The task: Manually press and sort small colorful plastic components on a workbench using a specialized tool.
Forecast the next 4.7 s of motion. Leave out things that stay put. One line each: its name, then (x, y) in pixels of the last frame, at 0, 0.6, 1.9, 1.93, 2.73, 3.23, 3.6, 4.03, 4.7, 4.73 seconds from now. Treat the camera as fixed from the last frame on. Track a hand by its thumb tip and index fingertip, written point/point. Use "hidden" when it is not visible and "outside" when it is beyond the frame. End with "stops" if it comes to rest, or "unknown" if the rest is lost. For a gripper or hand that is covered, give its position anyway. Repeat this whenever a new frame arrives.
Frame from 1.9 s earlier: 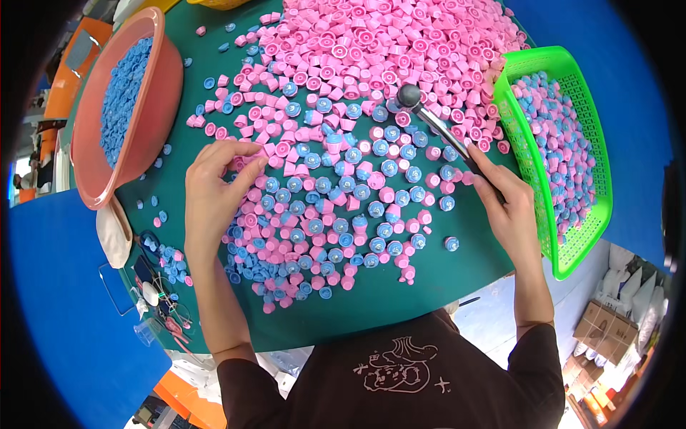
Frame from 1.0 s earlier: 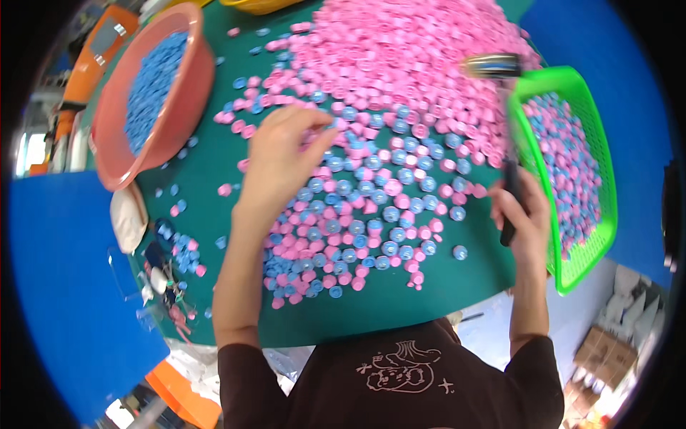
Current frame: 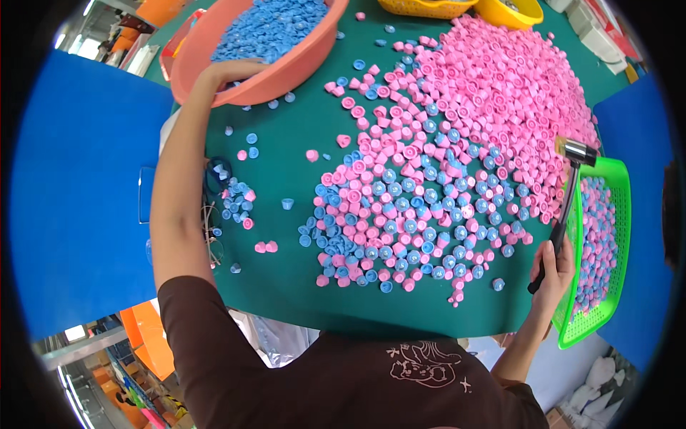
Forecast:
metal mallet with black handle: (564, 214) (564, 244) (566, 252) (566, 253) (567, 254) (537, 228) (532, 228) (536, 223) (529, 217) (534, 217)
handful of blue caps: (249, 75) (243, 107) (300, 146) (300, 146) (300, 146) (300, 146) (300, 146) (300, 146) hidden hidden
blue plastic cap: hidden hidden (306, 178) (308, 179) (312, 162) (503, 173) (501, 174) (502, 176) (491, 182) (491, 182)
left hand: (269, 55)/(276, 80) (249, 68)/(255, 70) (307, 183)/(299, 175) (307, 183)/(300, 175) (311, 168)/(305, 155) (498, 177)/(502, 165) (494, 178)/(500, 167) (492, 177)/(498, 165) (423, 123)/(422, 114) (399, 119)/(398, 112)
right hand: (548, 243)/(557, 224) (546, 269)/(557, 249) (551, 276)/(550, 259) (550, 276)/(550, 258) (554, 286)/(560, 265) (531, 263)/(538, 245) (530, 262)/(542, 240) (532, 259)/(543, 234) stops

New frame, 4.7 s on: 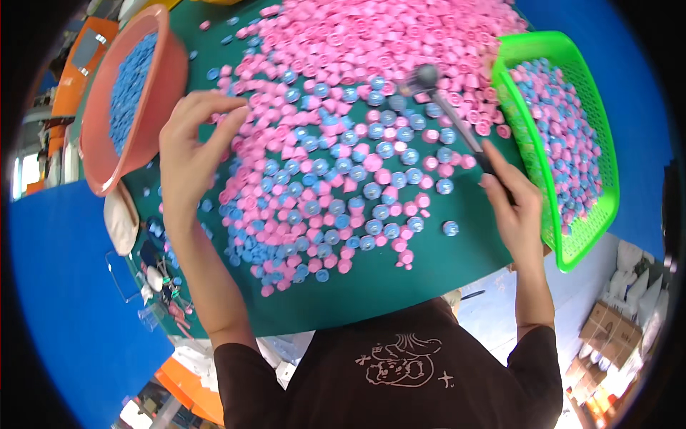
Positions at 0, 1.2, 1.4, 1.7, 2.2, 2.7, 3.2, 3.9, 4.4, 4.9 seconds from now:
metal mallet with black handle: (465, 132) (474, 149) (476, 148) (483, 145) (429, 136) (360, 133) (344, 130) (360, 127) (375, 144) (377, 137)
blue plastic cap: hidden (201, 160) (203, 167) (208, 162) (284, 131) stops
blue plastic cap: hidden hidden hidden hidden hidden hidden hidden (206, 200) (207, 205) (291, 136)
left hand: (239, 115)/(237, 107) (203, 162)/(195, 159) (203, 170)/(195, 163) (211, 168)/(202, 160) (285, 140)/(277, 123) (281, 138)/(273, 122) (258, 145)/(249, 129) (207, 205)/(198, 199) (209, 212)/(200, 206) (290, 146)/(283, 128)
right hand: (487, 177)/(486, 142) (485, 192)/(490, 158) (487, 193)/(493, 158) (492, 190)/(497, 158) (454, 182)/(451, 144) (403, 169)/(384, 131) (395, 173)/(371, 133) (399, 161)/(379, 125) (415, 178)/(395, 144) (417, 173)/(401, 136)

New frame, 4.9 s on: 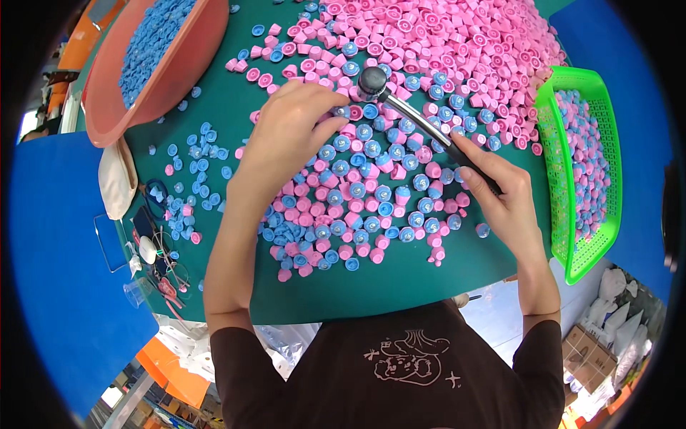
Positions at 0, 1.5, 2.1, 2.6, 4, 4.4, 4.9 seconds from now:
metal mallet with black handle: (433, 130) (402, 148) (418, 144) (424, 148) (440, 132) (430, 139) (428, 141)
blue plastic cap: (343, 112) (318, 139) stops
blue plastic cap: hidden (231, 169) (235, 157) (345, 127) hidden hidden hidden
blue plastic cap: hidden hidden hidden hidden (198, 151) (217, 147) (339, 128)
left hand: (340, 121)/(338, 101) (222, 173)/(216, 173) (247, 168)/(234, 153) (353, 135)/(343, 114) (201, 150)/(196, 145) (220, 153)/(212, 138) (338, 137)/(333, 120)
right hand: (465, 172)/(458, 134) (440, 182)/(424, 147) (454, 183)/(441, 147) (458, 186)/(448, 149) (470, 179)/(465, 143) (462, 183)/(454, 146) (457, 183)/(450, 145)

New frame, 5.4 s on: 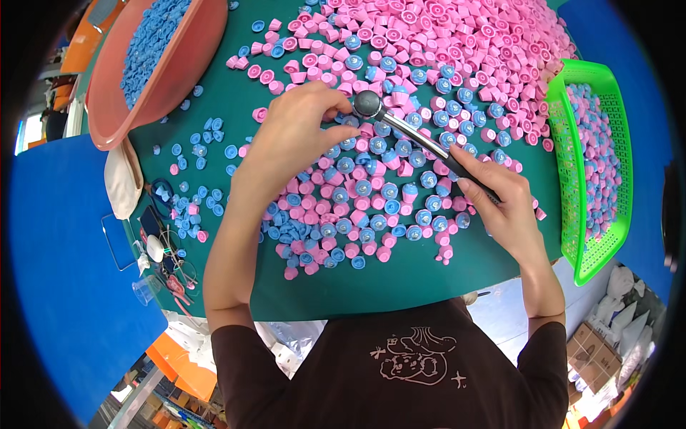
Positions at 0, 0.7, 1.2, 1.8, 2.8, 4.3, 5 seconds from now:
metal mallet with black handle: (429, 144) (441, 118) (423, 121) (360, 102) (366, 84) (354, 98) (342, 100)
blue plastic cap: hidden hidden (213, 144) (260, 128) (252, 99) (260, 105) (256, 107)
left hand: (347, 131)/(337, 113) (219, 150)/(213, 142) (223, 145)/(210, 140) (262, 137)/(254, 119) (257, 107)/(248, 93) (268, 114)/(260, 101) (266, 116)/(256, 100)
right hand: (462, 186)/(454, 146) (465, 168)/(462, 126) (458, 163)/(451, 124) (405, 132)/(379, 97) (409, 121)/(390, 82) (397, 131)/(377, 92) (387, 133)/(365, 97)

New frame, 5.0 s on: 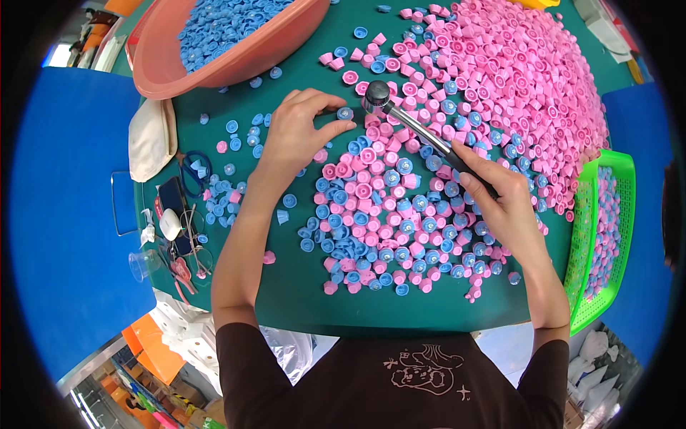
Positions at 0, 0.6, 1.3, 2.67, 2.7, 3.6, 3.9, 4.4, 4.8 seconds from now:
metal mallet with black handle: (433, 138) (422, 120) (467, 136) (465, 144) (464, 142) (456, 138) (479, 134) (493, 135) (489, 130)
blue plastic cap: hidden (303, 145) (312, 135) (397, 116) stops
left hand: (346, 126)/(340, 106) (301, 154)/(295, 140) (318, 148)/(315, 127) (381, 124)/(378, 113) (381, 124)/(378, 112) (368, 121)/(366, 109) (263, 139)/(258, 131) (304, 176)/(299, 162) (305, 172)/(300, 158)
right hand: (463, 181)/(455, 143) (454, 164)/(441, 124) (488, 177)/(486, 141) (488, 185)/(485, 147) (488, 185)/(485, 147) (482, 189)/(477, 151) (497, 181)/(497, 143) (506, 180)/(507, 147) (504, 176)/(505, 142)

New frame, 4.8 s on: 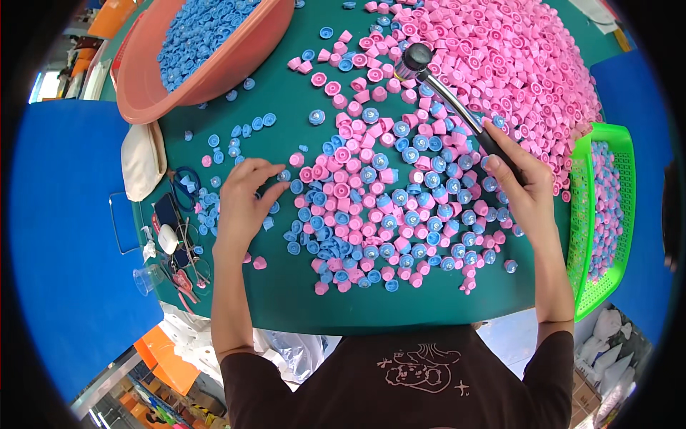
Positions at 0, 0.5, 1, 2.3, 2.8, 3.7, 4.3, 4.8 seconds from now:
metal mallet with black handle: (466, 115) (413, 88) (377, 85) (426, 85) (424, 91) (414, 94) (437, 98) (454, 85)
blue plastic cap: (284, 175) (317, 78) (320, 77) (320, 77) (320, 77) (320, 77) (320, 77) hidden
blue plastic cap: hidden hidden (271, 119) (282, 103) (333, 88) (334, 87) (334, 87) hidden
blue plastic cap: hidden hidden hidden hidden hidden hidden (260, 159) (338, 80)
left hand: (286, 178)/(279, 164) (319, 86)/(315, 70) (286, 93)/(279, 82) (285, 113)/(277, 102) (330, 100)/(330, 82) (253, 146)/(247, 135) (263, 166)/(257, 152) (344, 92)/(331, 75)
right hand: (487, 161)/(485, 125) (447, 123)/(434, 88) (420, 119)/(395, 84) (462, 128)/(450, 90) (458, 129)/(447, 93) (452, 133)/(437, 95) (468, 140)/(458, 101) (481, 127)/(474, 92)

